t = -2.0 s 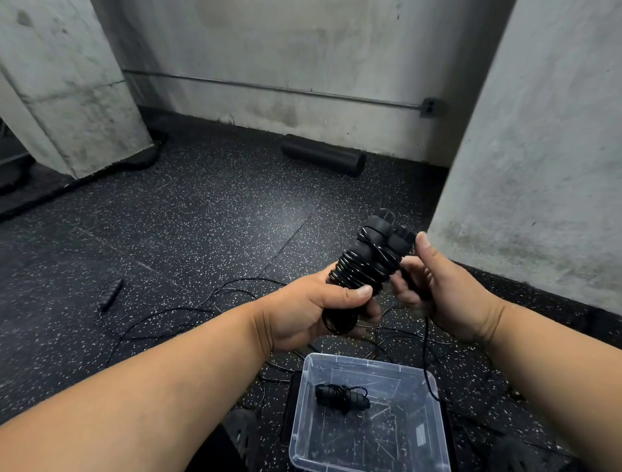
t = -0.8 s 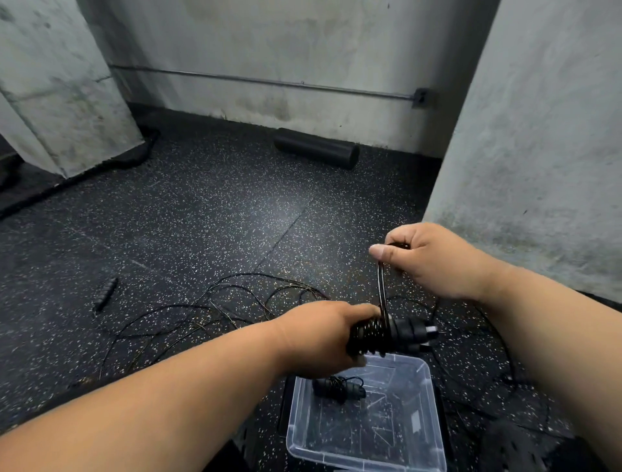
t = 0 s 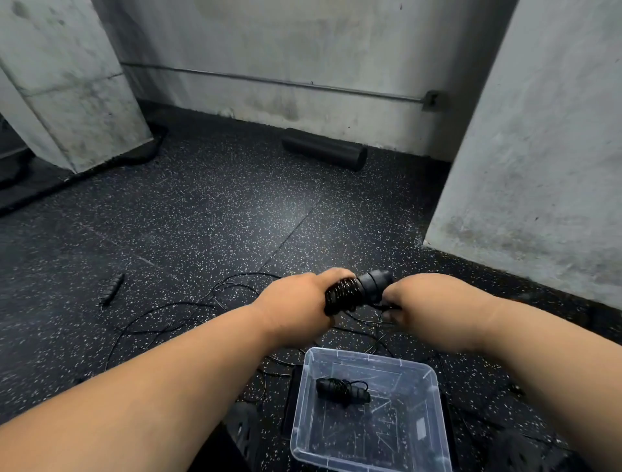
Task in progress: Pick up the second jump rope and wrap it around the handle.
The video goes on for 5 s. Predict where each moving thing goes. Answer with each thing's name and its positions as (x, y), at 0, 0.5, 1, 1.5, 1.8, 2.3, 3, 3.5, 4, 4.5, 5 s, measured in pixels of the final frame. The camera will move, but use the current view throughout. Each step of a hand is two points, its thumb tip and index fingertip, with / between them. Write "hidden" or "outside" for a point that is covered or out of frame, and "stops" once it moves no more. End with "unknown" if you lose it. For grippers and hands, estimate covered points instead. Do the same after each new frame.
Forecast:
black jump rope: (352, 293) (363, 314) (395, 322) (373, 298) (367, 295) (379, 360) (397, 340) (374, 300) (375, 301) (383, 306) (372, 290)
left hand: (332, 309)/(356, 272) (353, 338)/(367, 300) (389, 364)/(404, 317) (372, 331)/(374, 264) (364, 325)/(373, 280) (358, 385)/(387, 331) (398, 385)/(398, 309) (382, 325)/(379, 268) (384, 322)/(385, 273) (394, 334)/(383, 263) (383, 308)/(379, 259)
right hand: (382, 311)/(395, 315) (387, 323)/(399, 318) (399, 295)/(405, 299) (404, 303)/(409, 318) (380, 307)/(397, 336) (401, 350)/(400, 346) (387, 284)/(390, 310) (390, 295)/(397, 314) (398, 292)/(401, 317) (401, 297)/(410, 320) (404, 282)/(397, 302)

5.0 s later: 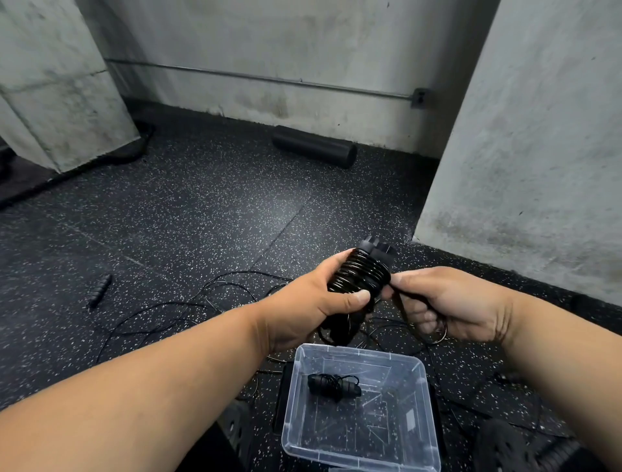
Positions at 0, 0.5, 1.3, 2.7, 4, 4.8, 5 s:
black jump rope: (357, 283) (348, 307) (345, 272) (346, 268) (329, 253) (328, 271) (322, 272)
left hand: (368, 301)/(364, 253) (359, 323)/(359, 285) (354, 264)/(360, 261) (350, 249)/(346, 247) (331, 237)/(323, 235) (335, 255)/(317, 248) (331, 252)/(316, 249)
right hand: (387, 275)/(382, 295) (402, 247)/(398, 265) (397, 246)/(393, 253) (371, 279)/(369, 277) (350, 281)/(382, 253) (339, 297)/(351, 304) (376, 252)/(389, 263)

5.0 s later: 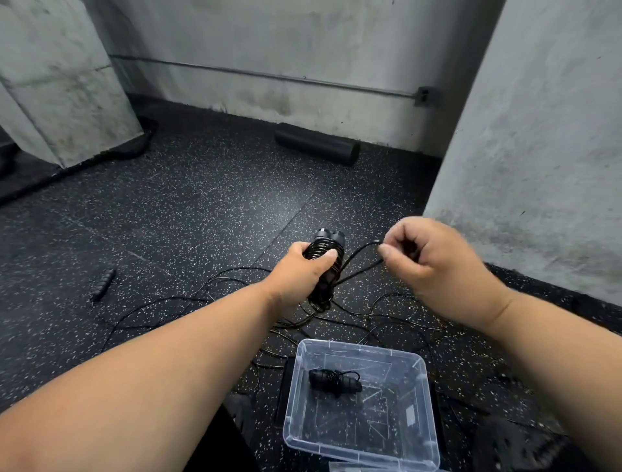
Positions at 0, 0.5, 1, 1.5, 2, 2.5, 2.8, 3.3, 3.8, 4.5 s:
black jump rope: (326, 267) (334, 265) (357, 274) (368, 294) (347, 279) (346, 280) (346, 283) (349, 306) (351, 311) (346, 306)
left hand: (334, 247)/(319, 245) (345, 255)/(331, 245) (366, 278)/(365, 254) (381, 299)/(382, 273) (359, 281)/(355, 261) (362, 279)/(362, 254) (368, 286)/(363, 251) (354, 286)/(364, 247) (339, 286)/(372, 265) (332, 269)/(361, 273)
right hand: (380, 247)/(392, 258) (415, 254)/(424, 258) (428, 236)/(427, 229) (398, 251)/(408, 254) (389, 248)/(384, 245) (367, 273)/(369, 258) (365, 276)/(366, 268) (370, 291)/(383, 299) (372, 294)/(377, 302) (369, 292)/(369, 293)

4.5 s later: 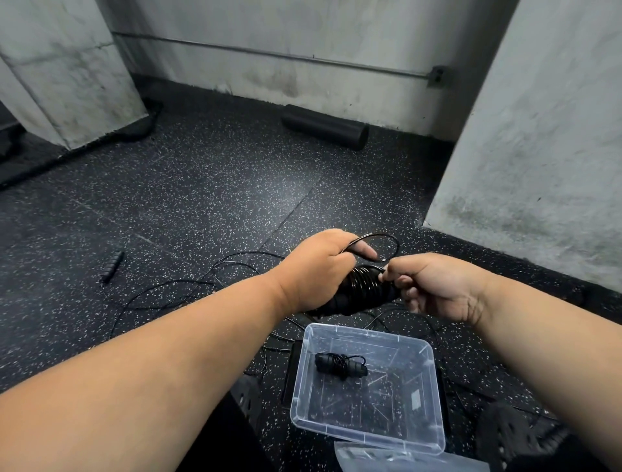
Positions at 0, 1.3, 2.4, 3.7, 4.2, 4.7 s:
black jump rope: (358, 290) (359, 302) (363, 309) (359, 306) (370, 303) (368, 299)
left hand: (345, 253)/(375, 257) (374, 258)/(382, 236) (352, 278)/(371, 292) (367, 283)/(362, 281) (373, 281)/(370, 275) (370, 266)/(369, 267)
right hand: (382, 277)/(381, 278) (374, 288)/(385, 283) (382, 280)/(384, 284) (381, 284)/(370, 274) (375, 266)/(388, 273) (377, 259)/(389, 260)

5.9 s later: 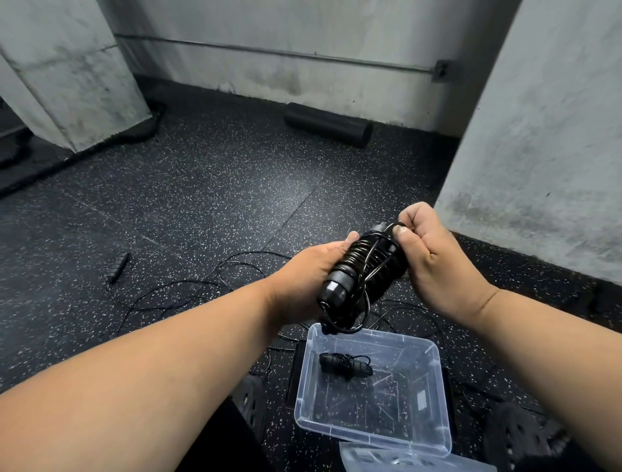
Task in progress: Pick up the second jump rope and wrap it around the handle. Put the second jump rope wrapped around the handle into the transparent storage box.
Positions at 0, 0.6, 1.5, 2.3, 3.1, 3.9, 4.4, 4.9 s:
black jump rope: (363, 273) (364, 278) (354, 290) (354, 368) (344, 392) stops
left hand: (358, 234)/(379, 256) (376, 290)/(357, 273) (358, 302)/(353, 285) (330, 323)/(317, 298) (326, 311)/(315, 293) (323, 309)/(319, 296) (328, 313)/(321, 300) (337, 329)/(329, 313)
right hand: (396, 226)/(398, 236) (395, 237)/(401, 246) (385, 263)/(372, 272) (371, 365)/(372, 366) (363, 400)/(362, 381) (357, 399)/(365, 395) (355, 404)/(363, 390) (363, 396)/(374, 393)

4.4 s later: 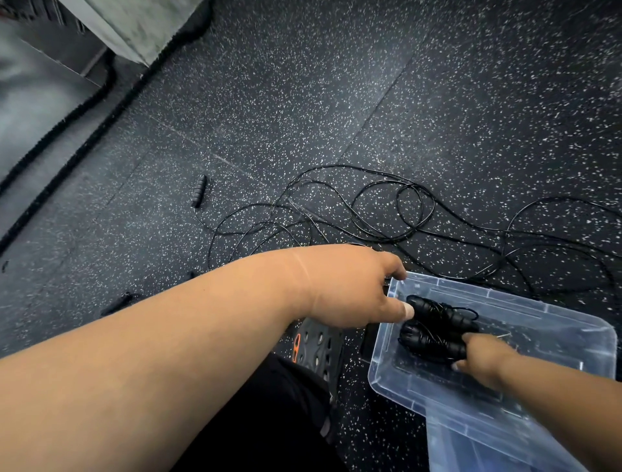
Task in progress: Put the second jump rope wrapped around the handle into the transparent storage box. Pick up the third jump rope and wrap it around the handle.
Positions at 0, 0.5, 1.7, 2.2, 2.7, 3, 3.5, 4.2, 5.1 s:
black jump rope: (393, 210) (393, 210) (393, 210) (393, 210) (430, 220) (424, 207) (401, 213) (499, 122) (521, 159)
left hand: (414, 304)/(406, 269) (430, 330)/(418, 289) (439, 288)/(427, 258) (440, 293)/(427, 262) (443, 291)/(429, 259) (422, 263)/(403, 212) (457, 226)/(406, 119) outside/(592, 6) outside
right hand: (450, 367)/(463, 349) (463, 365)/(481, 366) (496, 286)/(482, 265) (481, 283)/(473, 268) (473, 260)/(470, 255) (439, 211)/(459, 224) (448, 34)/(426, 102) (552, 258)/(525, 132) unknown

